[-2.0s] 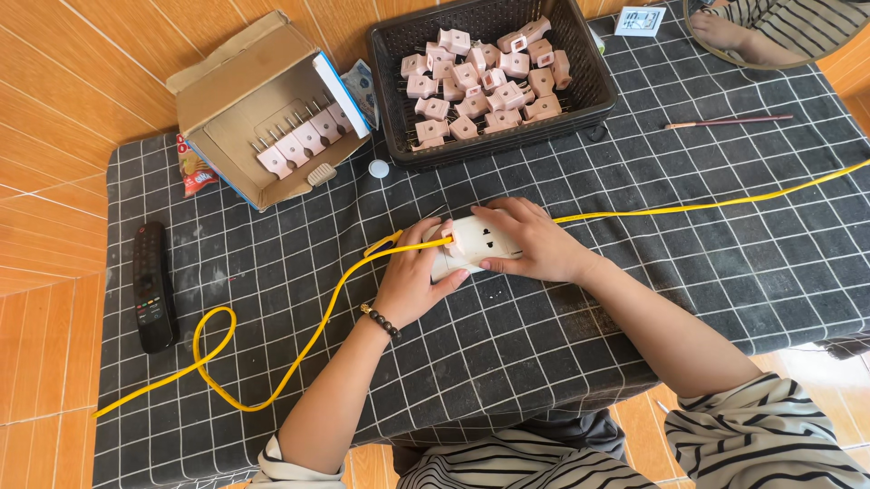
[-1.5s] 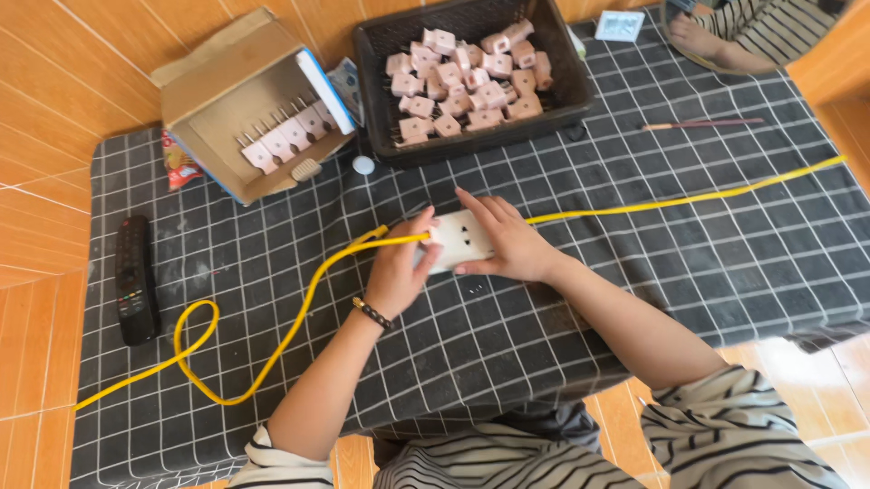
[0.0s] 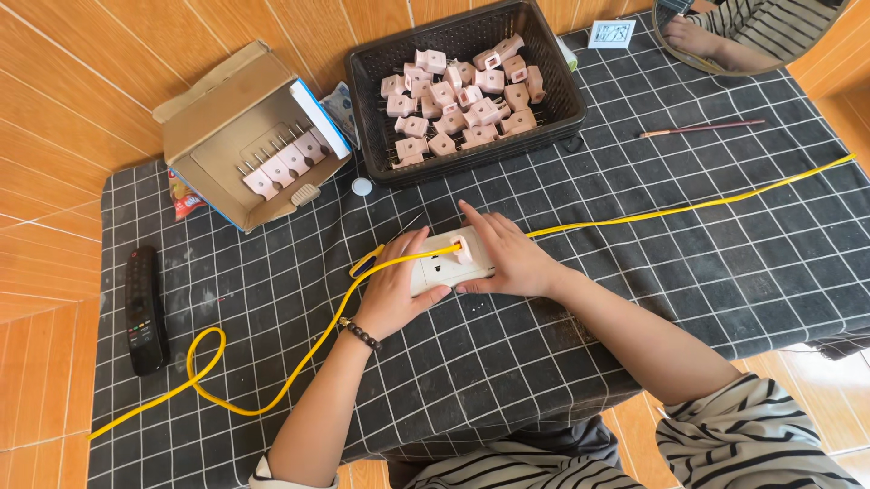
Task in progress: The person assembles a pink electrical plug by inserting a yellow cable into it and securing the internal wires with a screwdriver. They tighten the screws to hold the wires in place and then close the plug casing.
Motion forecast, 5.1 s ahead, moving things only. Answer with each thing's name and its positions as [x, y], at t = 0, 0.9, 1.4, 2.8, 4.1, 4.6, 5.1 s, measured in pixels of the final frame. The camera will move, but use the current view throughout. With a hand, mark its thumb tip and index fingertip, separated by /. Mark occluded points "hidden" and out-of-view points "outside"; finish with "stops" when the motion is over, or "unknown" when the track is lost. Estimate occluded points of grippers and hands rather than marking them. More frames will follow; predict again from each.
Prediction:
right hand: [459, 295]/[460, 204] [455, 295]/[450, 228] stops

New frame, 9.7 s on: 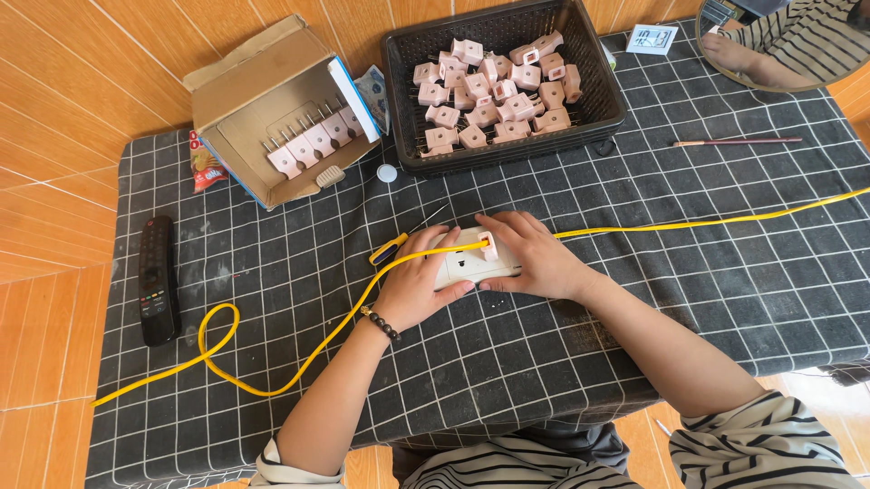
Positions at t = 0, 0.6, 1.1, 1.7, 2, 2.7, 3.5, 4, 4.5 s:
white power socket box with yellow cord: [472, 257] [472, 256] [471, 256] [473, 256] [472, 258] [475, 257] [685, 199] stops
pink plug on yellow cable: [487, 244] [487, 244] [487, 244] [487, 244] [487, 244] [481, 274] [449, 229] [485, 220] [515, 188]
left hand: [470, 284]/[459, 226] [471, 283]/[456, 221] [471, 282]/[454, 218] [471, 284]/[459, 226] [471, 283]/[456, 222] [471, 294]/[471, 266] [449, 269]/[444, 244] [448, 292]/[477, 248] [440, 312]/[477, 298]
right hand: [479, 290]/[476, 221] [479, 290]/[479, 214] [479, 290]/[477, 216] [480, 290]/[477, 223] [480, 291]/[477, 219] [478, 294]/[475, 224] [660, 216]/[731, 176] [489, 216]/[475, 232] [529, 184]/[500, 174]

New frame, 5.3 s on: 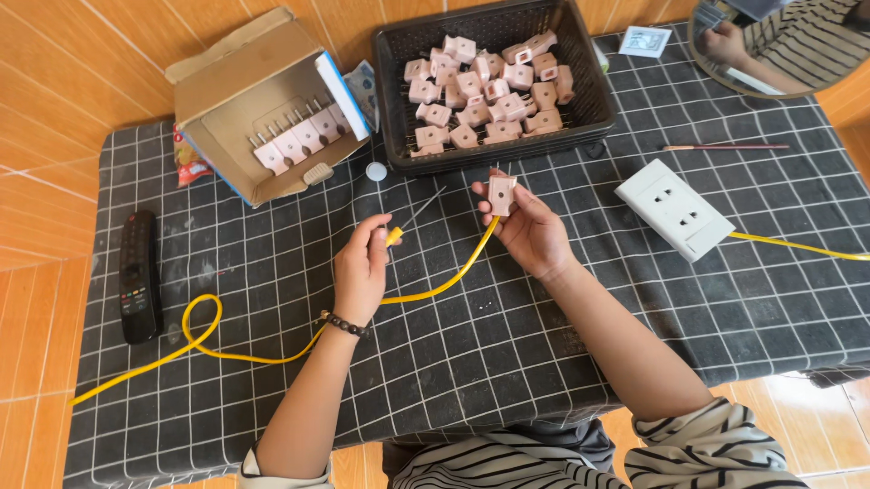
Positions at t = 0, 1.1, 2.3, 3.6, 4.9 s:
pink plug on yellow cable: [500, 194] [488, 209] [484, 215] stops
yellow and blue screwdriver: [397, 232] [423, 248] [412, 251] [416, 250] [410, 247]
left hand: [380, 234]/[389, 216] [415, 257]/[426, 245] [391, 242]/[407, 246] [397, 243]/[410, 238] [410, 244]/[407, 226]
right hand: [516, 189]/[491, 170] [493, 207]/[479, 185] [481, 224]/[474, 197] [477, 224]/[473, 197] [472, 225]/[469, 201]

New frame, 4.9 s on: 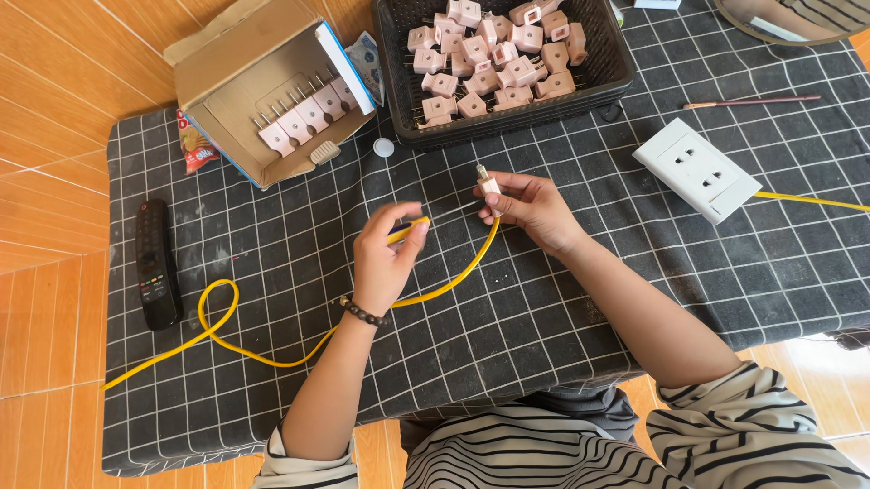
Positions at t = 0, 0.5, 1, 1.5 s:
right hand: [485, 199]/[480, 175] [486, 197]/[482, 172] [489, 192]/[486, 168] [494, 193]/[508, 167]

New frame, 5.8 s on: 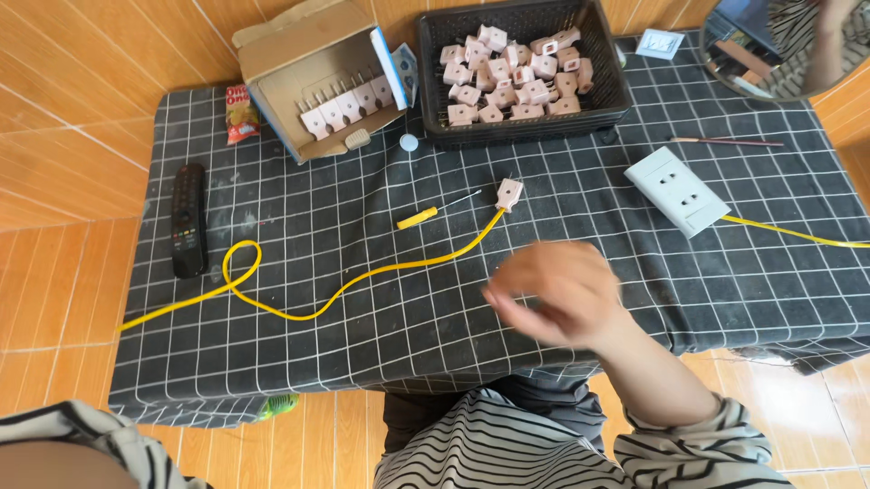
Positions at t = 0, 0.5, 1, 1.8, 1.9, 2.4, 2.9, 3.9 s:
pink plug on yellow cable: [508, 193] [510, 192] [507, 191] [503, 184] [498, 188] [517, 174] [523, 172] [517, 168]
yellow and blue screwdriver: [430, 213] [430, 213] [430, 213] [430, 213] [430, 213] [429, 213] [461, 198] [463, 188]
right hand: [493, 293]/[492, 297] [509, 191]/[527, 177] [497, 204]/[517, 181] [508, 188]/[499, 168] [501, 196]/[496, 173] [530, 171]/[509, 156] [537, 169]/[514, 151] [528, 173]/[519, 150]

